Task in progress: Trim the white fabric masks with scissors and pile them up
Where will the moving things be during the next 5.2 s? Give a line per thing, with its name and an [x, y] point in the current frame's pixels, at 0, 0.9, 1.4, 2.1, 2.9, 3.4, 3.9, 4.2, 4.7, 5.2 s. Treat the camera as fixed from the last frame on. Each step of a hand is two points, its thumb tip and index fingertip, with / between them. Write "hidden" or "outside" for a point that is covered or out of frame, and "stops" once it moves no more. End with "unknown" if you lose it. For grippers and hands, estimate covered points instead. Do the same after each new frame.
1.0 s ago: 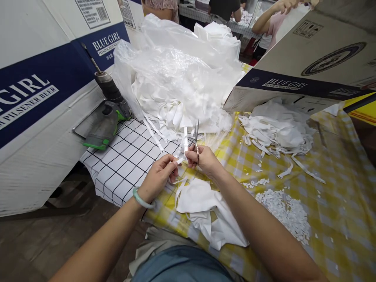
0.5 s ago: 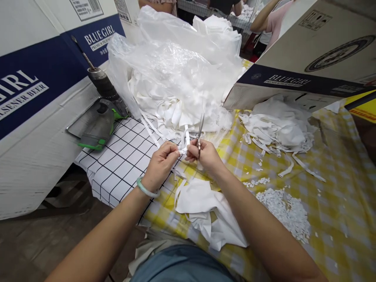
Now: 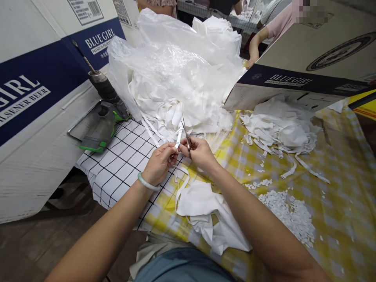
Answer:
metal scissors with copper handles: [187, 137] [195, 134] [190, 143] [174, 137] [197, 126] [194, 127] [197, 130] [196, 128] [201, 128] [209, 123]
left hand: [177, 148]/[177, 153] [176, 146]/[179, 150] [180, 150]/[181, 151] [175, 143]/[177, 147] [178, 143]/[181, 135] [178, 140]/[181, 142] [178, 145]/[182, 148] [175, 133]/[178, 137] [184, 136]/[186, 137] [137, 141]/[139, 141]
right hand: [179, 148]/[180, 145] [181, 145]/[185, 145] [181, 158]/[185, 156] [181, 143]/[179, 143] [182, 135]/[186, 137] [182, 137]/[183, 139] [184, 138]/[186, 140] [181, 135]/[184, 138] [185, 132]/[186, 135] [198, 132]/[200, 133]

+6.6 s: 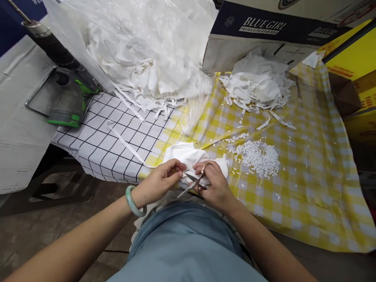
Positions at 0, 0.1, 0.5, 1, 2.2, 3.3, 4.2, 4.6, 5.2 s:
metal scissors with copper handles: [196, 182] [198, 175] [207, 147] [226, 158] [224, 170] [236, 184] [340, 19] [225, 119] [205, 124]
white fabric mask: [191, 159] [190, 160] [195, 162] [210, 165] [210, 161] [205, 166] [296, 48] [276, 59] hidden
left hand: [185, 171]/[187, 171] [185, 169]/[185, 174] [194, 165]/[192, 178] [215, 147]/[220, 157] [223, 159]/[225, 167] [195, 163]/[192, 168] [305, 40]/[311, 13] [232, 118]/[235, 114] [164, 114]/[163, 119]
right hand: [198, 181]/[196, 175] [200, 178]/[196, 173] [192, 161]/[193, 156] [213, 162]/[221, 162] [214, 179]/[228, 183] [219, 187]/[231, 173] [314, 31]/[314, 43] [224, 127]/[222, 128] [189, 128]/[199, 128]

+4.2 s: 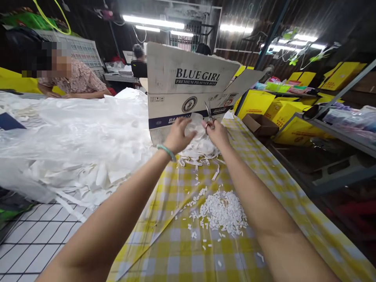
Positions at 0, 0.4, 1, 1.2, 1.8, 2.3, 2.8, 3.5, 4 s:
metal scissors with copper handles: [210, 118] [174, 190] [149, 211] [147, 214] [157, 226] [173, 236] [162, 254] [184, 210] [111, 269]
white fabric mask: [197, 133] [189, 140] hidden hidden hidden hidden hidden hidden hidden
white fabric mask: hidden hidden [107, 190] [103, 185] [122, 246] [134, 252] [134, 251] [130, 251] [141, 242]
left hand: [198, 130]/[195, 118] [178, 188]/[181, 182] [113, 207]/[113, 213] [112, 199]/[113, 202] outside [86, 256]/[100, 243] [100, 231]/[103, 231] outside [91, 251]/[89, 255]
right hand: [202, 123]/[207, 127] [175, 200]/[174, 199] [131, 226]/[146, 215] [125, 235]/[143, 222] [140, 246]/[154, 231] [168, 244]/[173, 232] [164, 256]/[159, 248] [173, 221]/[182, 216] [111, 276]/[112, 261]

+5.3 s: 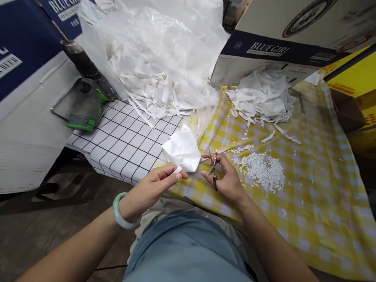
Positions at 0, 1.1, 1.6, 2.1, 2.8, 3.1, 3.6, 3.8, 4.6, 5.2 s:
metal scissors with copper handles: [213, 167] [218, 180] [244, 181] [238, 178] [238, 179] [240, 182] [257, 180] [245, 174] [211, 176] [227, 150]
white fabric mask: [183, 150] [189, 157] [205, 155] [212, 155] [215, 155] [216, 157] [208, 158] [201, 165] [200, 153] [196, 154]
left hand: [184, 175]/[188, 179] [204, 183]/[209, 193] [234, 164]/[235, 178] [236, 165]/[237, 177] [239, 168]/[240, 181] [243, 170]/[243, 181] [237, 191]/[233, 192] [182, 140]/[183, 139] [165, 170]/[163, 175] [169, 160]/[168, 163]
right hand: [204, 172]/[209, 165] [205, 182]/[208, 179] [231, 184]/[236, 181] [229, 185]/[243, 190] [229, 185]/[243, 192] [233, 186]/[247, 196] [243, 179]/[247, 180] [231, 175]/[236, 172] [209, 173]/[209, 173] [213, 149]/[216, 148]

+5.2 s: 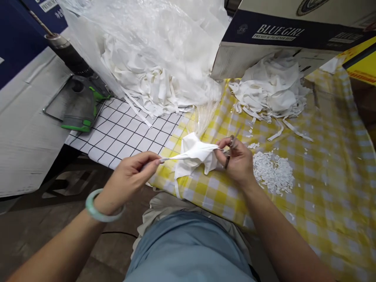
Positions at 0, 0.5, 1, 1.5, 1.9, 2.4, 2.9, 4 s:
metal scissors with copper handles: [230, 150] [188, 159] [198, 143] [230, 174] [227, 179] [227, 180] [237, 183] [252, 140]
white fabric mask: [195, 155] [177, 165] [194, 178] [212, 179] [217, 180] [218, 182] [225, 182] [231, 119]
left hand: [165, 163]/[165, 165] [168, 170]/[169, 176] [196, 165]/[200, 176] [223, 160]/[222, 173] [229, 164]/[221, 177] [228, 166]/[226, 179] [241, 170]/[240, 182] [260, 122]/[273, 104]
right hand: [214, 150]/[217, 149] [184, 167]/[181, 164] [183, 156]/[188, 158] [219, 185]/[230, 185] [218, 189]/[235, 191] [217, 188]/[234, 191] [227, 188]/[242, 198] [248, 134]/[257, 118]

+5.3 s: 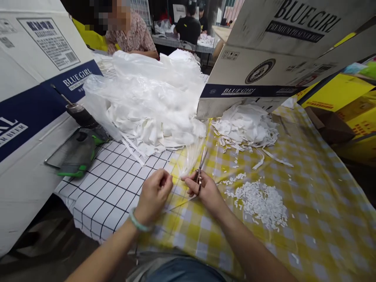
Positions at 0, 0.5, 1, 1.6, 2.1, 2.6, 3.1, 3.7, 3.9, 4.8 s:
metal scissors with copper handles: [199, 172] [185, 222] [201, 162] [201, 170] [288, 174] [203, 174] [210, 163] [230, 196] [241, 217] [240, 224]
white fabric mask: hidden [172, 165] [96, 148] [176, 188] [200, 176] [194, 200] [194, 208] [204, 215] [196, 206] [207, 205]
tangled bunch of white masks: [167, 125] [171, 149] [60, 145] [138, 192] [143, 147] [141, 172] stops
left hand: [172, 174]/[169, 182] [169, 183]/[174, 187] [142, 171]/[148, 166] [216, 238]/[220, 229] [129, 148]/[128, 149] [203, 206]/[204, 202] [188, 212]/[192, 221] [219, 197]/[224, 211] [231, 206]/[235, 218] [238, 212]/[242, 225]
right hand: [184, 180]/[190, 180] [176, 240]/[181, 228] [186, 175]/[195, 164] [188, 185]/[193, 179] [252, 181]/[260, 175] [199, 188]/[204, 179] [200, 183]/[210, 173] [218, 208]/[221, 203] [232, 232]/[245, 232] [236, 238]/[253, 241]

